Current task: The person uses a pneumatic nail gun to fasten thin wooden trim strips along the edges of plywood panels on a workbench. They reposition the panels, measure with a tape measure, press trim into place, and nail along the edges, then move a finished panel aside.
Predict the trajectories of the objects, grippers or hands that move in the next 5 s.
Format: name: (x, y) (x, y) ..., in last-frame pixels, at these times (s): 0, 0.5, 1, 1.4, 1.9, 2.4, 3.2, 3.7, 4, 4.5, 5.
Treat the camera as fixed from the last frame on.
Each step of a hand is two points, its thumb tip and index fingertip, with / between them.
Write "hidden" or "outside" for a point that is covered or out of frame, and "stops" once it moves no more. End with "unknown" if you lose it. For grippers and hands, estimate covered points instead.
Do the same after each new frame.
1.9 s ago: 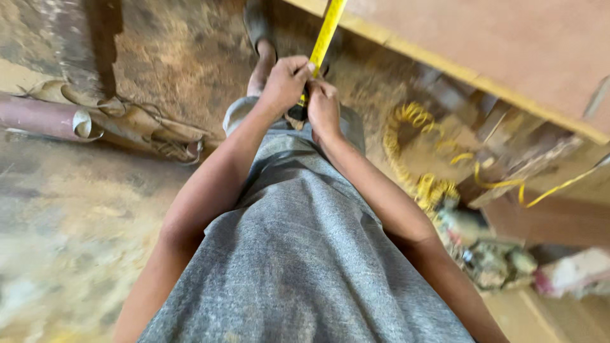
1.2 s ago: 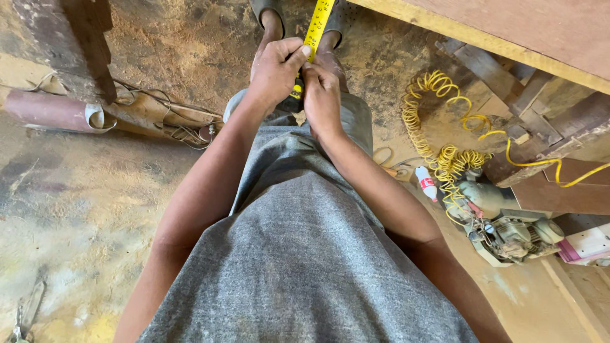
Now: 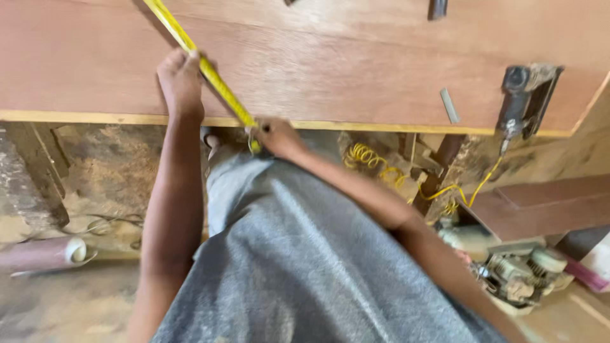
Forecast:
yellow and black tape measure: (255, 139) (299, 28) (255, 41) stops
try square with wooden handle: hidden hidden outside (304, 146) (282, 150) hidden hidden hidden hidden hidden hidden
left hand: (204, 48)/(212, 51) (272, 2)/(275, 7) (216, 27)/(224, 53) (285, 154)/(288, 144) (263, 135)/(269, 127) (235, 125)/(253, 107) (235, 135)/(250, 118) (238, 141)/(251, 124) (236, 140)/(251, 124) (238, 145)/(254, 130) (239, 145)/(254, 130)
right hand: (246, 125)/(250, 126) outside outside (302, 147)/(305, 133) (273, 144)/(272, 136) (304, 90)/(303, 84) (309, 94)/(306, 91) (301, 99)/(297, 95) (299, 104)/(295, 101) stops

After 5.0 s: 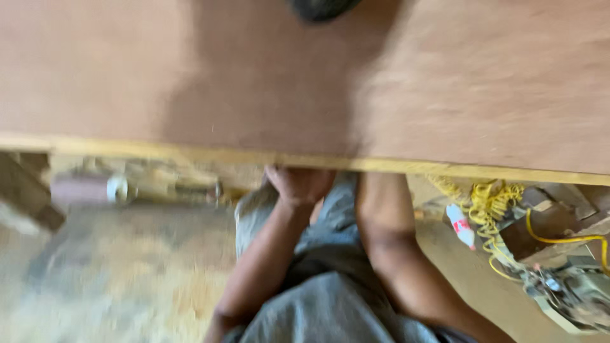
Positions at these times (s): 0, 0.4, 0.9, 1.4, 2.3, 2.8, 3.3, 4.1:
yellow and black tape measure: (322, 8) (322, 8) (322, 8) (322, 8) (275, 49) (273, 116) (351, 266) (282, 166)
left hand: (275, 139)/(300, 118) (286, 110)/(310, 88) (288, 100)/(311, 78) (259, 140)/(270, 149) (312, 85)/(312, 24) (287, 136)/(298, 130) outside outside
right hand: (379, 68)/(370, 60) (387, 61)/(375, 53) (387, 59)/(373, 52) (401, 95)/(391, 96) (412, 171)/(412, 129) (252, 159)/(289, 119) (350, 228)/(347, 221) (263, 137)/(259, 146)

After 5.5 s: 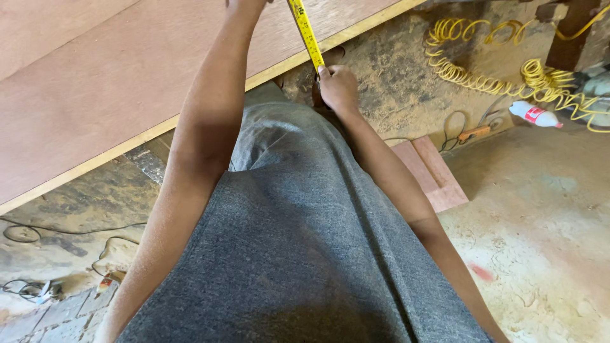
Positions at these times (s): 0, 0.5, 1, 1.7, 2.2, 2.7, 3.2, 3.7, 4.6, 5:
yellow and black tape measure: (322, 88) (321, 89) (324, 81) (404, 0) outside outside outside stops
yellow coiled air hose: (524, 81) (524, 81) (524, 81) (524, 81) (524, 81) (524, 81) outside (478, 32) (126, 212) (145, 192)
right hand: (319, 64)/(322, 77) (318, 65)/(324, 74) (322, 59)/(327, 71) outside outside outside outside outside outside outside

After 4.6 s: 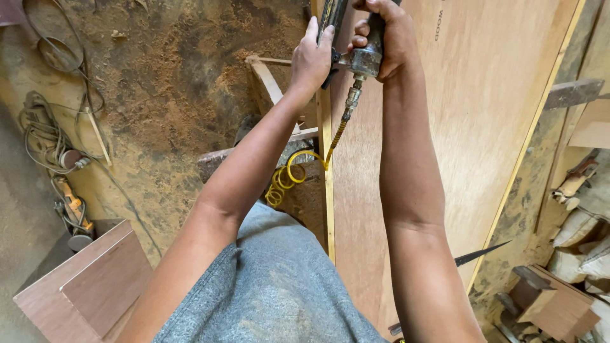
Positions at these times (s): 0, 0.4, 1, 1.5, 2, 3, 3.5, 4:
pneumatic nail gun: (357, 33) (366, 61) (370, 115) (370, 166) (367, 207) (362, 269) (362, 298) (358, 312)
yellow coiled air hose: (291, 173) (295, 186) (306, 211) (310, 243) (310, 267) (320, 302) (328, 327) outside
left hand: (334, 16)/(314, 4) (335, 51)/(315, 36) (335, 109)/(317, 93) (336, 156)/(320, 138) (336, 192)/(322, 174) (336, 250)/(327, 230) (337, 279)/(328, 259) (332, 299)/(327, 280)
right hand: outside (369, 35)/(358, 38) (368, 101)/(358, 101) (366, 154)/(357, 150) (362, 194)/(354, 189) (360, 253)/(353, 248) (358, 287)/(352, 280) (353, 306)/(349, 302)

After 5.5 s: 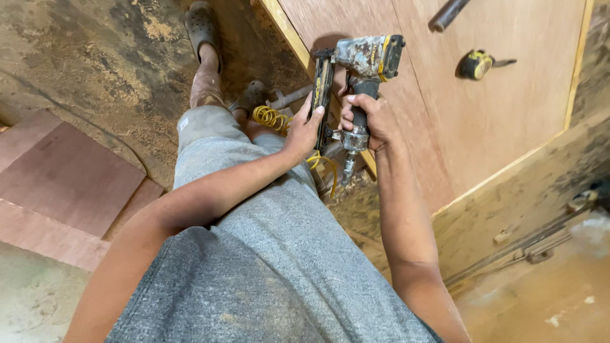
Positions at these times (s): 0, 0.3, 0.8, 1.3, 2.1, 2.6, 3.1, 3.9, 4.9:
pneumatic nail gun: (357, 86) (362, 106) (368, 137) (371, 152) (348, 60) (337, 40) (338, 39) (364, 111) (376, 160)
yellow coiled air hose: (276, 120) (284, 126) (290, 131) (293, 137) (312, 150) (301, 144) (299, 145) (291, 137) (308, 145)
left hand: (322, 108)/(316, 89) (328, 124)/(325, 106) (335, 149)/(334, 132) (337, 156)/(342, 152) (309, 59)/(301, 52) (297, 29)/(287, 28) (297, 38)/(290, 37) (331, 106)/(327, 100) (350, 152)/(351, 150)
right hand: (352, 98)/(345, 97) (359, 117)/(353, 116) (366, 148)/(358, 144) (372, 159)/(366, 156) (342, 69)/(336, 73) (335, 47)/(321, 45) (332, 44)/(324, 45) (359, 122)/(352, 118) (374, 169)/(368, 163)

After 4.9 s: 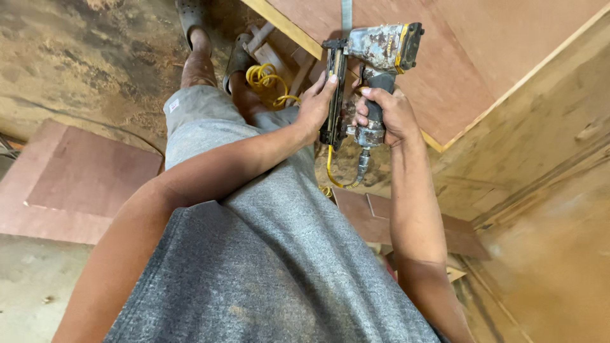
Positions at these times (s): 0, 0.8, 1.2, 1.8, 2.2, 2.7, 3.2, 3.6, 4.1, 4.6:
pneumatic nail gun: (371, 78) (380, 100) (372, 115) (341, 164) (369, 205) (401, 149) (401, 79) (408, 85) (422, 96) (441, 116)
yellow coiled air hose: (269, 82) (320, 186) (314, 196) (315, 219) (348, 239) (377, 221) (326, 217) (335, 227) (340, 227) (351, 230)
right hand: (365, 91)/(357, 85) (373, 110)/(369, 114) (373, 112)/(367, 109) (335, 176)/(334, 173) (363, 213)/(362, 209) (400, 165)/(393, 155) (401, 96)/(402, 101) (408, 100)/(401, 96) (424, 115)/(413, 109) (441, 131)/(430, 126)

